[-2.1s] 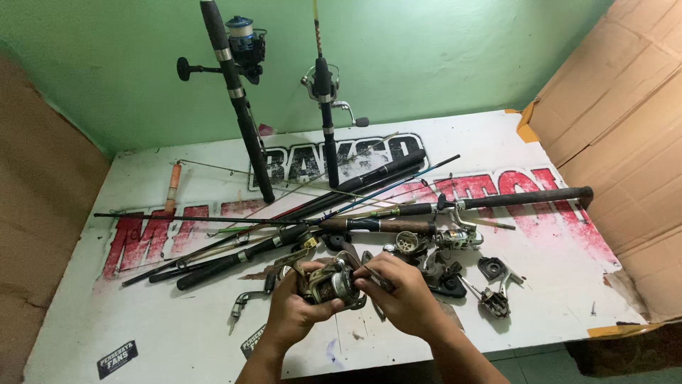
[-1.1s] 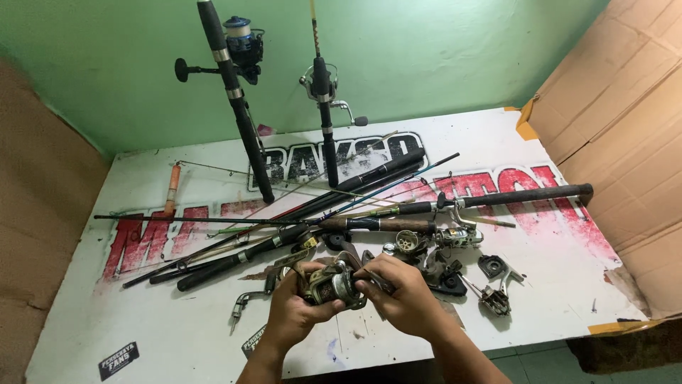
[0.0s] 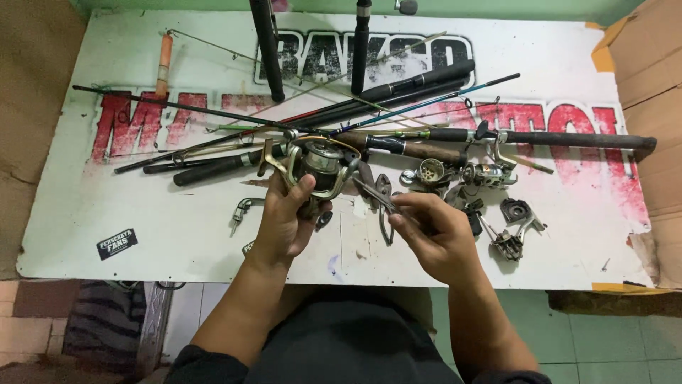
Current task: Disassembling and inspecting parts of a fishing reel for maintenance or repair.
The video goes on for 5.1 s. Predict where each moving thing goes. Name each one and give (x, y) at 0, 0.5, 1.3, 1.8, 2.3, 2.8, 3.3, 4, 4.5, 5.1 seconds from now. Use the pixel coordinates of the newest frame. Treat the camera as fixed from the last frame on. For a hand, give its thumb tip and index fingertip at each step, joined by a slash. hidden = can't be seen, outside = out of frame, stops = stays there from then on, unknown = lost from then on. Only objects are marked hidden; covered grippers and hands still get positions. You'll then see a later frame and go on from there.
silver and gold spinning reel: (315, 166) (315, 165) (315, 165) (318, 169) (325, 173) (310, 167) (314, 168) (310, 167) (300, 169) (313, 192)
small screwdriver: (378, 197) (377, 192) (379, 192) (378, 195) (387, 178) (382, 187) (381, 188) (392, 198) (377, 196) (367, 195)
left hand: (310, 177)/(306, 156) (302, 170)/(305, 154) (313, 180)/(299, 157) (317, 184)/(299, 157) (288, 160)/(321, 153) (305, 171)/(300, 143) (317, 178)/(311, 135) (320, 189)/(293, 140) (306, 179)/(291, 141) (317, 210)/(305, 167)
right hand: (393, 221)/(397, 201) (385, 216)/(384, 199) (386, 213)/(382, 205) (390, 216)/(381, 214) (393, 205)/(388, 191) (385, 216)/(381, 197) (379, 216)/(378, 193) (383, 221)/(383, 202) (419, 201)/(417, 182) (365, 215)/(367, 198)

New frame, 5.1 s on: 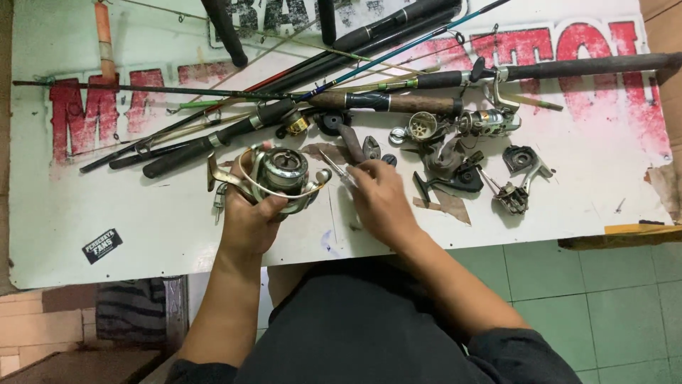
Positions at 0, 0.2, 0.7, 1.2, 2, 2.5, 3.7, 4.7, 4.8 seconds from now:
silver and gold spinning reel: (280, 176) (286, 178) (318, 196) (315, 194) (304, 177) (311, 174) (307, 217) (302, 148) (300, 139)
small screwdriver: (341, 173) (339, 207) stops
left hand: (285, 198)/(268, 146) (294, 203)/(277, 151) (327, 228)/(309, 171) (323, 220)/(302, 164) (291, 184)/(299, 151) (314, 191)/(305, 151) (324, 248)/(290, 177) (310, 173)/(288, 114) (310, 164)/(286, 108)
right hand: (350, 187)/(350, 169) (376, 181)/(375, 165) (343, 195)/(345, 183) (370, 182)/(368, 166) (358, 195)/(356, 165) (340, 196)/(345, 159) (363, 205)/(352, 197) (342, 142)/(338, 129) (337, 137)/(334, 122)

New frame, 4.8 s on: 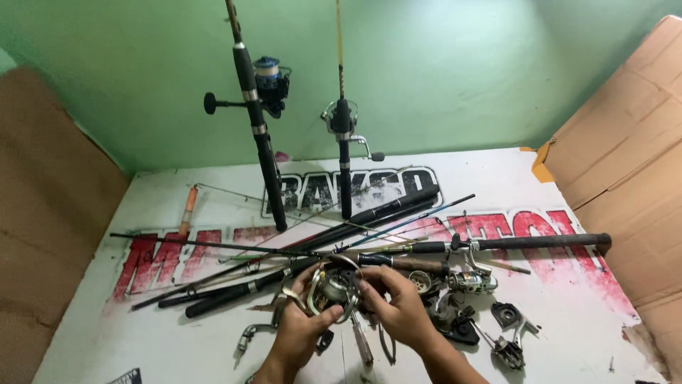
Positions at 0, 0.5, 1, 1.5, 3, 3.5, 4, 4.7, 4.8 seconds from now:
silver and gold spinning reel: (332, 289) (339, 309) (333, 299) (332, 301) (336, 298) (335, 288) (334, 291) (337, 296) (337, 297)
left hand: (339, 309)/(322, 266) (346, 333)/(328, 284) (342, 318)/(318, 279) (342, 318)/(318, 280) (344, 312)/(319, 274) (338, 300)/(319, 270) (339, 308)/(323, 272) (343, 315)/(324, 276) (343, 316)/(324, 277)
right hand: (362, 287)/(359, 276) (370, 320)/(368, 295) (357, 311)/(359, 286) (356, 312)/(357, 285) (364, 308)/(366, 283) (362, 295)/(360, 282) (363, 299)/(363, 285) stops

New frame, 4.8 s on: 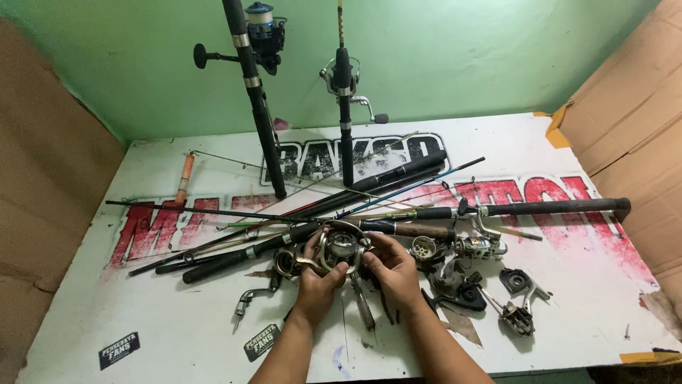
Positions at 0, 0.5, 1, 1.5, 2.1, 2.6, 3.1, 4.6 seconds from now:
silver and gold spinning reel: (340, 250) (344, 256) (344, 251) (336, 257) (337, 257) (334, 255) (305, 246) (339, 274)
left hand: (345, 266)/(327, 230) (351, 267)/(335, 238) (351, 270)/(333, 233) (340, 271)/(322, 242) (339, 269)/(325, 241) (335, 268)/(320, 238) (306, 257)/(293, 228) (344, 285)/(334, 252)
right hand: (367, 256)/(368, 236) (364, 260)/(366, 240) (370, 253)/(368, 246) (393, 254)/(396, 238) (400, 286)/(401, 277) (407, 276)/(407, 267) (408, 266)/(409, 257) (356, 271)/(351, 254)

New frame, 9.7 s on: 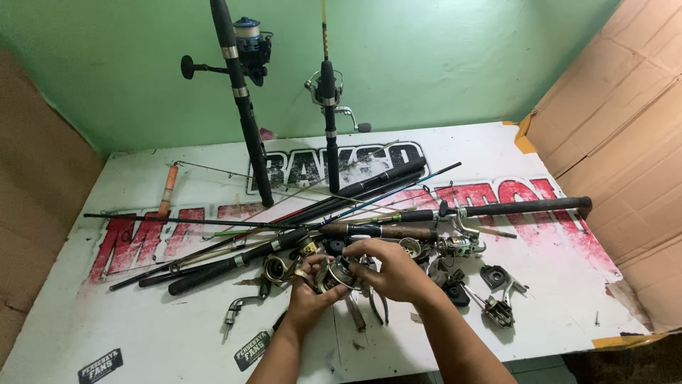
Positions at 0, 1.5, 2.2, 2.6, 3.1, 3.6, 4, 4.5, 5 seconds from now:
silver and gold spinning reel: (338, 273) (317, 266) (332, 280) stops
left hand: (344, 289)/(331, 260) (315, 282)/(309, 257) (338, 297)/(322, 264) (338, 302)/(327, 268) stops
right hand: (352, 271)/(346, 253) (380, 275)/(375, 259) (347, 265)/(349, 259) (346, 276)/(348, 269) (348, 272)/(350, 267) (347, 275)/(346, 267) (349, 280)/(346, 272) (350, 280)/(353, 274) (346, 278)/(345, 270)

